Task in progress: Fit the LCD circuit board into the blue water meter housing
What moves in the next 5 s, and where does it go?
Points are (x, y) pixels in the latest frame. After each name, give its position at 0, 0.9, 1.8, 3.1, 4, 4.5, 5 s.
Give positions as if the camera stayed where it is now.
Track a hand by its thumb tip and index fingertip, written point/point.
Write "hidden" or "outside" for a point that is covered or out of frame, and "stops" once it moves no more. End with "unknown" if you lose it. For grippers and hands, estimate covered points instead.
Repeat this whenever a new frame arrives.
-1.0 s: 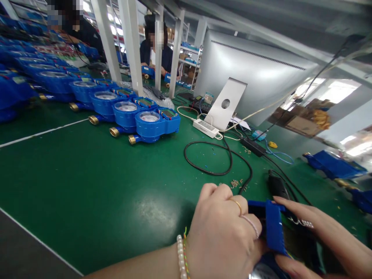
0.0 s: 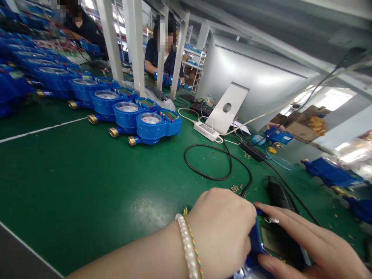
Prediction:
LCD circuit board in blue tray: (276, 240) (276, 247) (280, 251) (278, 251) (287, 247) (285, 240) (295, 245)
left hand: (242, 232)/(241, 239) (238, 232)/(245, 240) (260, 259)/(262, 225) (248, 241)/(252, 250) outside/(266, 224) (259, 244)/(264, 217) outside/(268, 237)
right hand: (263, 249)/(262, 211) (261, 257)/(260, 217) (307, 254)/(274, 212) (257, 252)/(257, 218) (274, 252)/(267, 216) (274, 242)/(271, 214) (277, 241)/(273, 212)

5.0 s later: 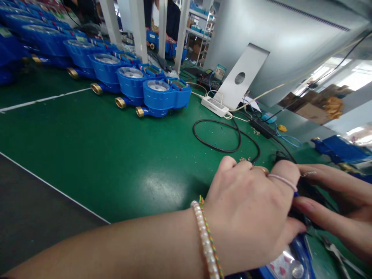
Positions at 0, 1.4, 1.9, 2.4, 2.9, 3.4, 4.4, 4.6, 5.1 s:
LCD circuit board in blue tray: (308, 195) (305, 191) (306, 192) (308, 194) (305, 193) (305, 198) (298, 195) stops
left hand: (308, 226)/(284, 187) (268, 187)/(265, 190) (274, 196)/(290, 177) (271, 193)/(284, 188) (264, 196)/(259, 194) (264, 179)/(261, 184) (265, 191)/(264, 197) (268, 187)/(268, 190) (265, 183)/(263, 186)
right hand: (290, 194)/(288, 171) (292, 196)/(287, 172) (291, 198)/(289, 172) (287, 199)/(284, 173) (285, 199)/(283, 174) (284, 200)/(286, 175) (286, 201)/(287, 175) (285, 202)/(289, 176) (286, 204)/(291, 178)

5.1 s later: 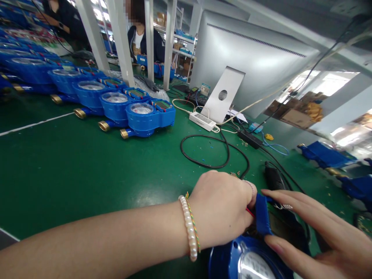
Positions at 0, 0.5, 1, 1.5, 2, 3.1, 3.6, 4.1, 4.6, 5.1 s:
LCD circuit board in blue tray: (280, 221) (274, 218) (276, 219) (272, 224) (272, 227) (271, 230) stops
left hand: (249, 208)/(247, 211) (241, 207)/(243, 207) (259, 231)/(255, 198) (245, 217)/(255, 204) (253, 222)/(256, 199) (260, 234)/(252, 201) (258, 236)/(262, 204) (259, 238)/(262, 206) (249, 232)/(261, 205) (251, 235)/(267, 205)
right hand: (272, 230)/(273, 200) (261, 228)/(259, 196) (261, 227)/(258, 196) (259, 233)/(260, 200) (251, 232)/(252, 198) (297, 243)/(274, 204) (309, 250)/(284, 212) (310, 255)/(282, 212) (314, 256)/(278, 211) (302, 245)/(270, 202)

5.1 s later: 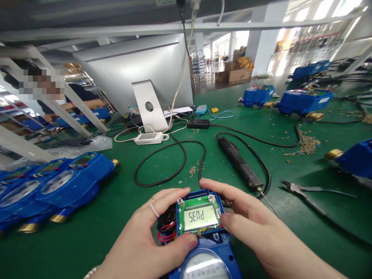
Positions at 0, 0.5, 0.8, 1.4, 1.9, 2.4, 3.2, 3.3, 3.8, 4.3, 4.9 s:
left hand: (190, 231)/(192, 193) (197, 235)/(194, 192) (197, 234)/(194, 191) (199, 231)/(190, 187) (196, 235)/(188, 190) (197, 233)/(191, 190) (181, 234)/(187, 186) (181, 236)/(186, 187) (189, 230)/(191, 187) (186, 236)/(193, 192) (173, 241)/(176, 251)
right hand: (216, 214)/(201, 184) (213, 224)/(199, 186) (209, 224)/(196, 188) (211, 226)/(198, 194) (219, 226)/(203, 225) (220, 231)/(201, 232) (193, 228)/(183, 188) (191, 228)/(177, 189) (194, 230)/(177, 191) (192, 244)/(177, 193) (185, 239)/(182, 197)

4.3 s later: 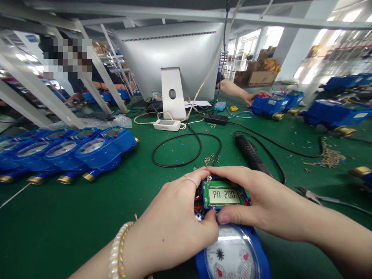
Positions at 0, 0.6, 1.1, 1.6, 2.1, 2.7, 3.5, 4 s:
LCD circuit board in blue tray: (225, 195) (222, 194) (230, 185) (229, 177) (229, 175) (230, 176) (231, 183) (228, 185)
left hand: (210, 209)/(220, 174) (201, 209)/(202, 217) (198, 198)/(202, 204) (219, 211)/(219, 218) (218, 211)/(223, 217) (217, 204)/(221, 217) (206, 200)/(203, 198) (238, 211)/(209, 164)
right hand: (217, 215)/(205, 172) (208, 211)/(206, 178) (215, 197)/(214, 167) (216, 186)/(221, 162) (216, 184)/(222, 163) (218, 185)/(222, 164) (220, 189)/(221, 165) (217, 189)/(216, 168)

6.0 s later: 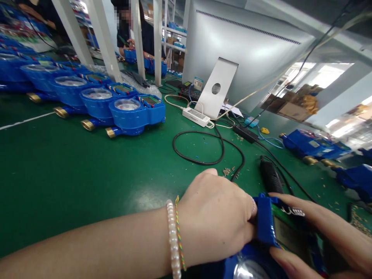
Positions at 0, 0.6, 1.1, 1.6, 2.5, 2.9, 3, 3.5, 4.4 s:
LCD circuit board in blue tray: hidden hidden (271, 224) (277, 230) (267, 229) (269, 232) (270, 233) (267, 234) (265, 233)
left hand: (256, 222)/(238, 231) (271, 236)/(242, 241) (236, 216)/(231, 232) (240, 223)/(245, 233) (241, 213)/(244, 220) (266, 240)/(266, 201) (263, 239)/(260, 200) (253, 234)/(251, 202) (263, 248)/(255, 204)

